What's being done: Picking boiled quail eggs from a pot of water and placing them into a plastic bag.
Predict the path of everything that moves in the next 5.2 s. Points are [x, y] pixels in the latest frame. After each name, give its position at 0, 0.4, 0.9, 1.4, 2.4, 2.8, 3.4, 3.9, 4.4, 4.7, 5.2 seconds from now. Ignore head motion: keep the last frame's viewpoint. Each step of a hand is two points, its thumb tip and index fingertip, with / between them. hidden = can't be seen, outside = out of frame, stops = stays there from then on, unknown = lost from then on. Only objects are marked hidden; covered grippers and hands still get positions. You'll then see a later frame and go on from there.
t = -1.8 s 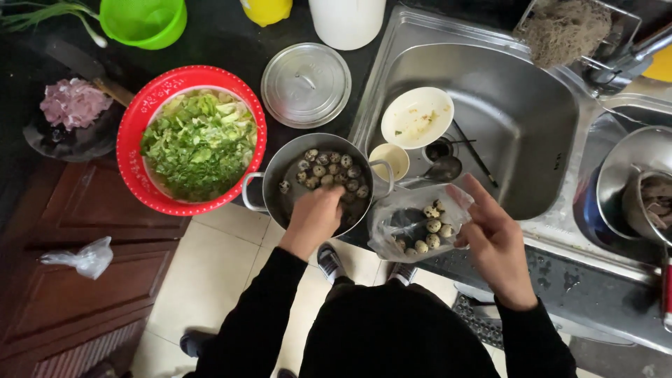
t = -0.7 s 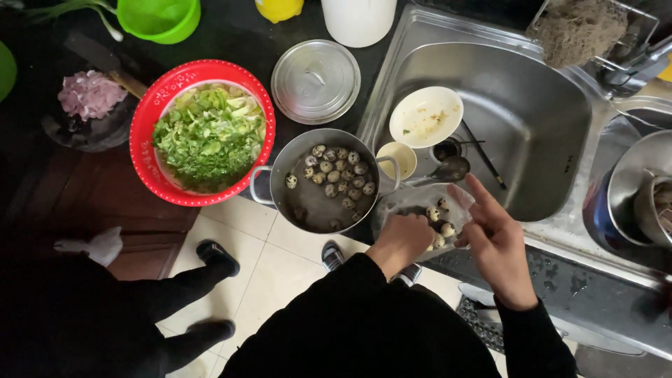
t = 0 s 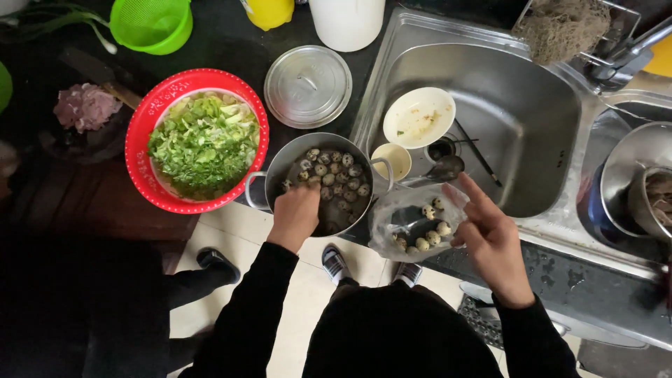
clear plastic bag: [417, 222] [427, 223] [421, 222] [418, 225] [423, 221] [423, 220] [416, 223] [419, 223] [426, 220] [431, 218] [422, 226]
left hand: [312, 207]/[314, 194] [398, 224]/[403, 209] [414, 249]/[400, 240] [323, 207]/[315, 198] [397, 224]/[395, 230] [404, 226]/[401, 221] [315, 210]/[322, 196] [364, 195]/[365, 186] [409, 233]/[423, 219] [434, 237]/[438, 224] [327, 205]/[316, 218]
right hand: [464, 230]/[459, 171] [465, 230]/[462, 173] [471, 238]/[472, 180] [469, 237]/[466, 180] [470, 236]/[467, 179] [467, 238]/[463, 180] [465, 230]/[463, 171] [472, 231]/[475, 171] [475, 235]/[480, 176] [474, 234]/[479, 175] [474, 235]/[470, 177]

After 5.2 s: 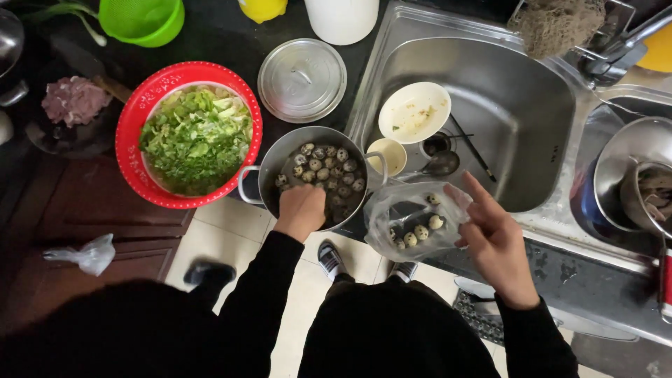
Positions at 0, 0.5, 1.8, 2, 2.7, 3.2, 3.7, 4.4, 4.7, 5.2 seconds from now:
clear plastic bag: [416, 220] [422, 223] [418, 222] [419, 221] [431, 219] [433, 217] [428, 218] [426, 214] [421, 218] [416, 216]
speckled quail egg: [433, 198] [433, 198] [433, 198] [433, 198] [437, 201] hidden hidden [431, 223] [362, 195] hidden
left hand: [322, 201]/[311, 213] [386, 202]/[381, 201] [303, 195]/[299, 184] [298, 198]/[293, 192] [428, 225]/[434, 219] [431, 225]/[441, 202] [430, 218]/[436, 212] [429, 233]/[433, 224] [370, 210]/[370, 189] [305, 195]/[305, 188]
right hand: [468, 229]/[464, 171] [475, 234]/[476, 176] [472, 230]/[475, 171] [472, 229]/[476, 171] [478, 231]/[491, 172] [472, 230]/[483, 169] [469, 233]/[475, 174] [475, 229]/[480, 171] [473, 229]/[482, 170] [466, 223]/[470, 165]

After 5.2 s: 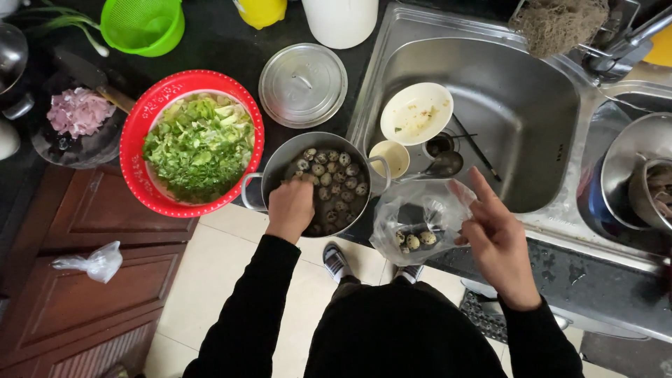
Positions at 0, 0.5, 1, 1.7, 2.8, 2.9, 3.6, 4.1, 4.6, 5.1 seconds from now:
left hand: [308, 199]/[307, 193] [429, 233]/[431, 227] [435, 225]/[431, 236] [314, 206]/[309, 209] [423, 240]/[425, 240] [433, 242]/[432, 235] [317, 209]/[310, 217] [402, 239]/[400, 234] [392, 252]/[401, 229] [398, 232]/[403, 225]
right hand: [470, 227]/[472, 168] [473, 227]/[478, 172] [479, 230]/[483, 176] [473, 226]/[473, 169] [466, 241]/[451, 183] [468, 240]/[454, 182] [464, 237]/[454, 177] [457, 241]/[442, 185] [441, 253]/[420, 198] [464, 245]/[438, 198]

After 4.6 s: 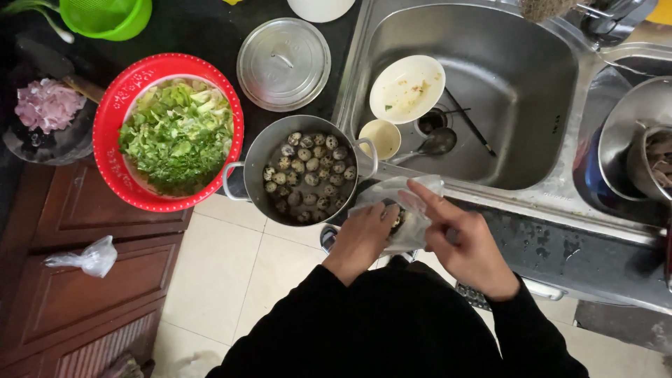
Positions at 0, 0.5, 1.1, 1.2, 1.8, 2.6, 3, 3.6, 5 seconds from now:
speckled quail egg: hidden [397, 202] [332, 183] [313, 185] hidden hidden hidden hidden hidden
speckled quail egg: hidden hidden [394, 234] [394, 234] [394, 234] [410, 215] hidden hidden hidden
pair of speckled quail eggs: hidden hidden [409, 222] [409, 222] [409, 222] [409, 222] [409, 222] [409, 222] [414, 208]
left hand: [384, 236]/[392, 212] [390, 214]/[394, 207] [344, 193]/[330, 188] [322, 196]/[307, 189] [301, 191]/[294, 198] [415, 238]/[412, 232] [316, 194]/[317, 176] [383, 194]/[382, 187] [408, 224]/[411, 225]
right hand: [429, 238]/[406, 182] [453, 229]/[426, 181] [453, 225]/[433, 170] [453, 226]/[432, 170] [450, 231]/[433, 172] [457, 235]/[439, 177] [446, 231]/[427, 173] [454, 233]/[442, 174] [459, 225]/[450, 167]

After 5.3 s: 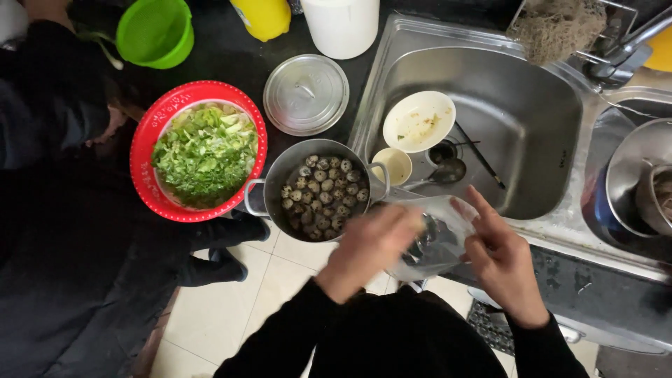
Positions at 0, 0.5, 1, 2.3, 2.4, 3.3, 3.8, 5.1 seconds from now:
clear plastic bag: [428, 235] [415, 232] [417, 234] [521, 233] [512, 224] [403, 254] outside outside
left hand: [416, 228]/[425, 214] [292, 183]/[300, 184] [303, 177]/[293, 181] [428, 288]/[383, 199] [447, 273]/[420, 172] [317, 312]/[307, 277] outside outside
right hand: [471, 241]/[469, 188] [460, 238]/[457, 186] [461, 237]/[458, 188] [631, 243]/outside [610, 212]/[625, 159] [412, 220]/[400, 209] outside/[242, 367] outside

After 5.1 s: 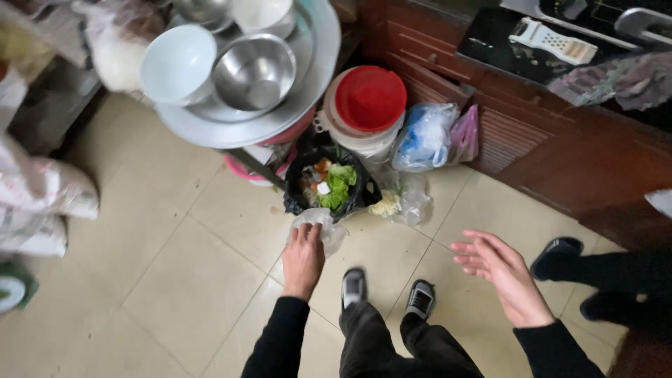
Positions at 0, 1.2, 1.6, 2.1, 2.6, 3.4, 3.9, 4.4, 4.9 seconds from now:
left hand: [316, 242]/[318, 225] outside/[532, 373] outside outside outside outside outside outside outside
right hand: [477, 242]/[462, 234] outside outside outside outside outside outside outside outside

